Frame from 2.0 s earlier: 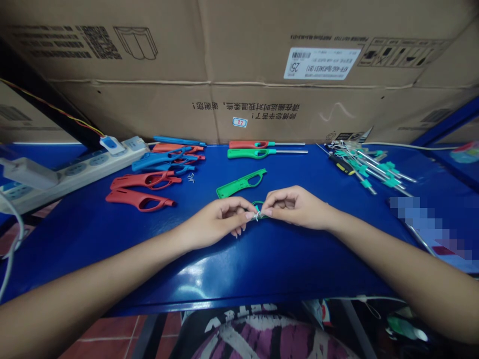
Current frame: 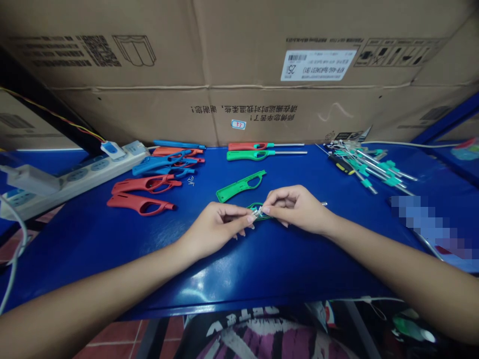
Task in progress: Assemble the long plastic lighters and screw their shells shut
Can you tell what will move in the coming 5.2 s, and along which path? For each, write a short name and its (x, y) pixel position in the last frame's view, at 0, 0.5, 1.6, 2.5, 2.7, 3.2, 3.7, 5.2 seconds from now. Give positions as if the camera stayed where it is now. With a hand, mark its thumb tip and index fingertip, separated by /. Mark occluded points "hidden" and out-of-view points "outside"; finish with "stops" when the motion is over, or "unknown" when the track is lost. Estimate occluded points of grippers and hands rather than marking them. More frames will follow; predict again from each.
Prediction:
green lighter body with metal tube: (259, 213) (260, 213) (254, 214) (250, 216) (249, 217) (250, 218) (251, 221) (258, 219)
left hand: (258, 219)/(260, 220) (256, 216)/(258, 217) (239, 221)/(242, 221) (230, 225)/(235, 222) (234, 224)/(236, 221) (236, 222)/(234, 222) (240, 227)/(236, 225) (247, 230)/(251, 226)
right hand: (259, 218)/(265, 214) (262, 208)/(260, 209) (260, 202)/(259, 205) (260, 228)/(246, 215) (260, 231)/(245, 216) (263, 234)/(247, 221) (264, 241)/(246, 225) (271, 224)/(269, 225)

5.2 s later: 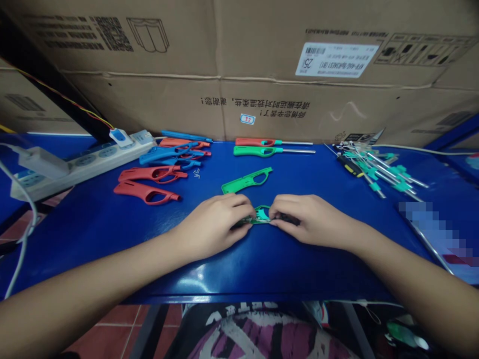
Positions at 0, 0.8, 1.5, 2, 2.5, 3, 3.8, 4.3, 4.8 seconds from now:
left hand: (251, 225)/(255, 222) (253, 226)/(264, 222) (252, 225)/(264, 221) (251, 223)/(267, 221) (250, 226)/(266, 220) (253, 227)/(266, 221) (253, 227)/(267, 225) (254, 230)/(265, 225) (256, 239)/(273, 225)
right hand: (275, 221)/(273, 222) (276, 215)/(272, 218) (276, 214)/(275, 219) (276, 216)/(272, 220) (275, 218)/(272, 222) (275, 218)/(272, 223) (271, 218)/(272, 222) (271, 217)/(273, 223) (278, 189)/(263, 182)

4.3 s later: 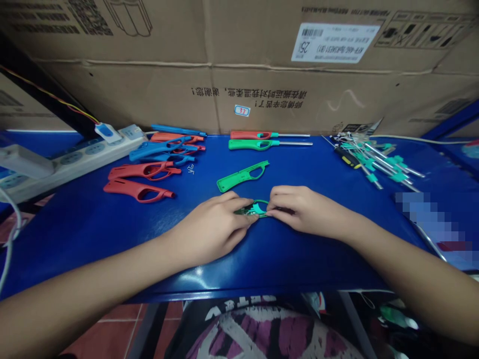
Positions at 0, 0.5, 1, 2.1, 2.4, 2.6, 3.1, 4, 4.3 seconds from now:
green lighter shell cover: (242, 176) (242, 176) (255, 183) (259, 209) (258, 210) (258, 210) (258, 204) stops
left hand: (250, 225)/(262, 220) (253, 235)/(270, 220) (242, 202)/(258, 183) (248, 222)/(252, 211) (247, 224)/(251, 211) (244, 222)/(249, 210) (250, 212)/(249, 208) (251, 215)/(239, 210) (252, 215)/(247, 210)
right hand: (268, 212)/(270, 217) (275, 183)/(259, 176) (273, 182)/(275, 182) (272, 219)/(263, 204) (271, 220)/(262, 203) (272, 218)/(261, 203) (273, 211)/(271, 205) (271, 205)/(263, 203) (271, 206)/(265, 203)

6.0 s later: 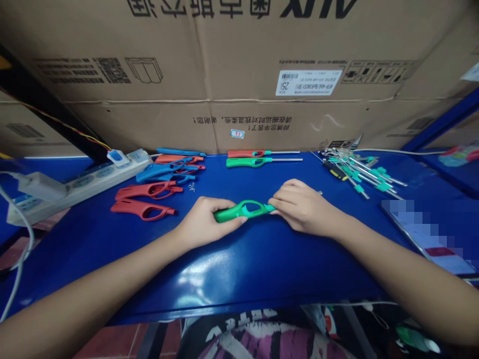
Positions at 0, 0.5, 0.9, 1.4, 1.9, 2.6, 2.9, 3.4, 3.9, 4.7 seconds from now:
green lighter body with metal tube: (252, 209) (254, 211) (254, 208) (260, 208) (263, 212) (267, 210) (270, 212) (257, 220) stops
green lighter shell cover: (242, 209) (244, 211) (245, 208) (253, 207) (256, 212) (259, 210) (263, 213) (251, 219) stops
black and yellow screwdriver: (332, 170) (332, 170) (332, 170) (332, 170) (332, 170) (329, 165) (301, 137) (213, 190) (215, 183) (213, 182)
left hand: (246, 219)/(240, 220) (250, 221)/(242, 224) (248, 219)/(243, 211) (246, 216)/(247, 205) (250, 219)/(251, 203) (245, 221)/(251, 209) (249, 224)/(253, 209) (250, 228)/(253, 214) stops
right hand: (273, 210)/(266, 209) (276, 210)/(270, 209) (272, 208)/(267, 207) (277, 205)/(281, 205) (282, 206)/(286, 203) (329, 172)/(335, 170) (305, 151)/(308, 150) (224, 185)/(227, 185) (227, 178)/(230, 178) (229, 179)/(229, 178)

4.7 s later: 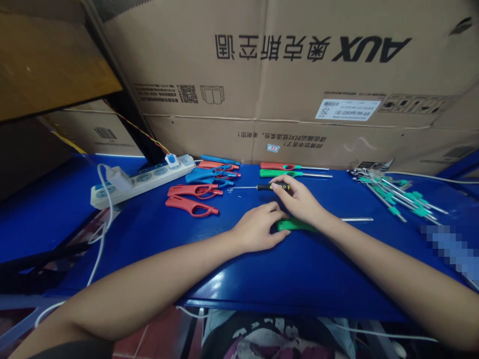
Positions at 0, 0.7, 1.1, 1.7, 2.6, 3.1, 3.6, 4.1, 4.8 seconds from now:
green lighter body with metal tube: (297, 226) (312, 222) (317, 221) (317, 221) (315, 221) (313, 221) (299, 221) (306, 224) (306, 226)
green lighter shell cover: (290, 225) (304, 221) (309, 220) (309, 220) (309, 219) (307, 220) (295, 219) (301, 223) (300, 226)
black and yellow screwdriver: (262, 187) (313, 182) (326, 188) (334, 190) (338, 198) (341, 196) (343, 203) (338, 197) (340, 200)
tiny silver screw: (229, 188) (275, 191) (283, 204) (290, 210) (292, 225) (296, 226) (309, 237) (297, 219) hidden
left hand: (289, 233)/(290, 221) (294, 234)/(296, 213) (286, 198)/(292, 208) (286, 203)/(285, 207) (294, 231)/(290, 231) (297, 231)/(290, 233) (302, 244)/(297, 237) (288, 233)/(294, 220) (291, 238)/(297, 223)
right hand: (272, 186)/(270, 185) (327, 168)/(324, 178) (338, 171)/(327, 179) (344, 172)/(335, 180) (338, 178)/(334, 187) (334, 185)/(330, 168) (311, 214)/(324, 179) (313, 204)/(332, 172) (312, 209)/(330, 178)

